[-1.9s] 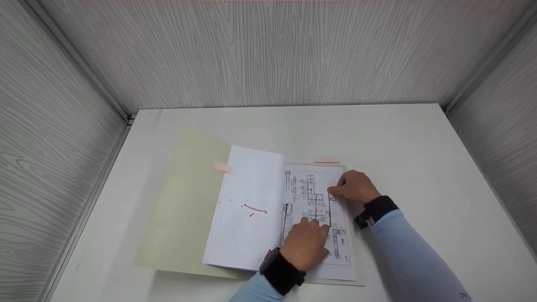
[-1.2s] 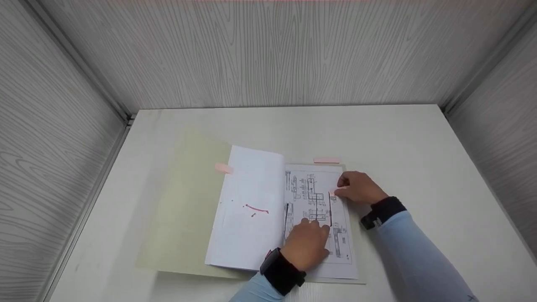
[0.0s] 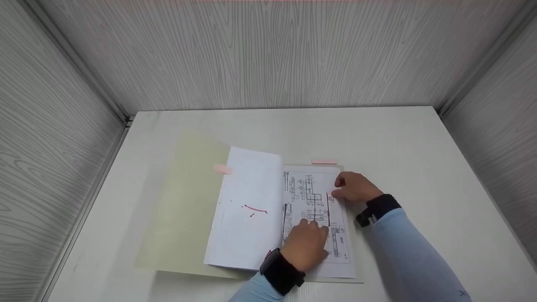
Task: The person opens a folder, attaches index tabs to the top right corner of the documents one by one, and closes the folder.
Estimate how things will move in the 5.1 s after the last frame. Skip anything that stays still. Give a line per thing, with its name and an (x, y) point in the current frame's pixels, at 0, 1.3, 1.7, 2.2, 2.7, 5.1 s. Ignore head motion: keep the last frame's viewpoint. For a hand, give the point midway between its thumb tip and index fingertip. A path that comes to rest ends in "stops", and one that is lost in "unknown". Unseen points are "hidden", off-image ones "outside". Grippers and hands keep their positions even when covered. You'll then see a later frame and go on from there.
white sheet with technical drawing: (315, 217) (315, 217) (315, 217) (315, 217) (316, 216) (240, 210)
left hand: (322, 239) (323, 238) (321, 239) (322, 239) (323, 238) (312, 216)
right hand: (331, 186) (331, 184) (329, 187) (331, 186) (324, 186) (275, 220)

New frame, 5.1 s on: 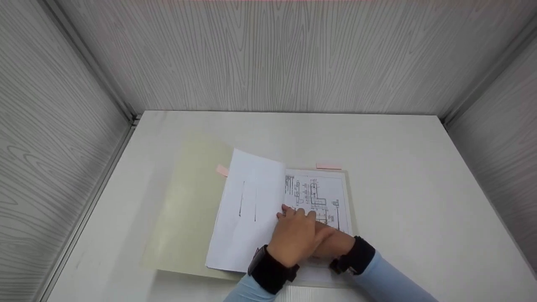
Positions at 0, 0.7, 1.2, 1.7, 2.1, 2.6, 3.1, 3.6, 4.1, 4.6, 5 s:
white sheet with technical drawing: (248, 211) (263, 211) stops
pad of pink index tabs: (329, 166) (329, 166) (327, 166) (329, 166) (315, 198) (313, 216) (321, 214) (322, 215) (327, 207) stops
left hand: (318, 220) (324, 222) (350, 248) (324, 235) (308, 222) (304, 215) (312, 214) (316, 213) (320, 205) stops
right hand: (281, 223) (333, 168) (330, 161) (329, 164) (318, 193) (313, 209) (323, 206) (323, 206) (327, 199) stops

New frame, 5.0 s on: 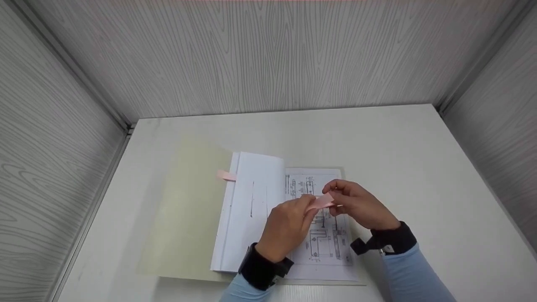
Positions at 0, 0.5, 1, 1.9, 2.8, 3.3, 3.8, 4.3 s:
pad of pink index tabs: (322, 201) (330, 203) (330, 205) (324, 195) (319, 162) stops
left hand: (315, 201) (319, 207) stops
right hand: (320, 193) (316, 201) (316, 203) (326, 188) (320, 156) (322, 150) (310, 192) (324, 204)

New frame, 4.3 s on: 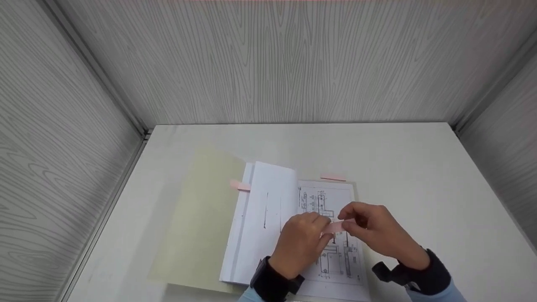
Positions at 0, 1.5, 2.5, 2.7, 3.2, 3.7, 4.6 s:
pink index tab: (335, 226) (350, 224) (344, 209) stops
left hand: (330, 223) (330, 235) (331, 258) stops
right hand: (336, 219) (351, 219) (341, 200) stops

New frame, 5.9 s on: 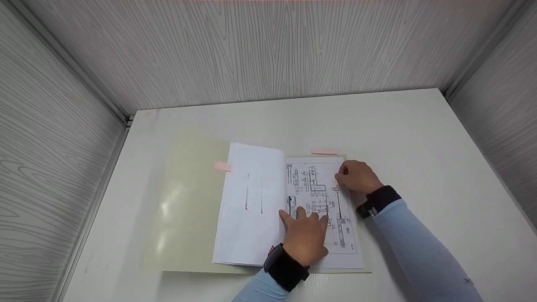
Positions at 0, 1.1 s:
pink index tab: (334, 179) (345, 184)
right hand: (334, 173) (352, 187)

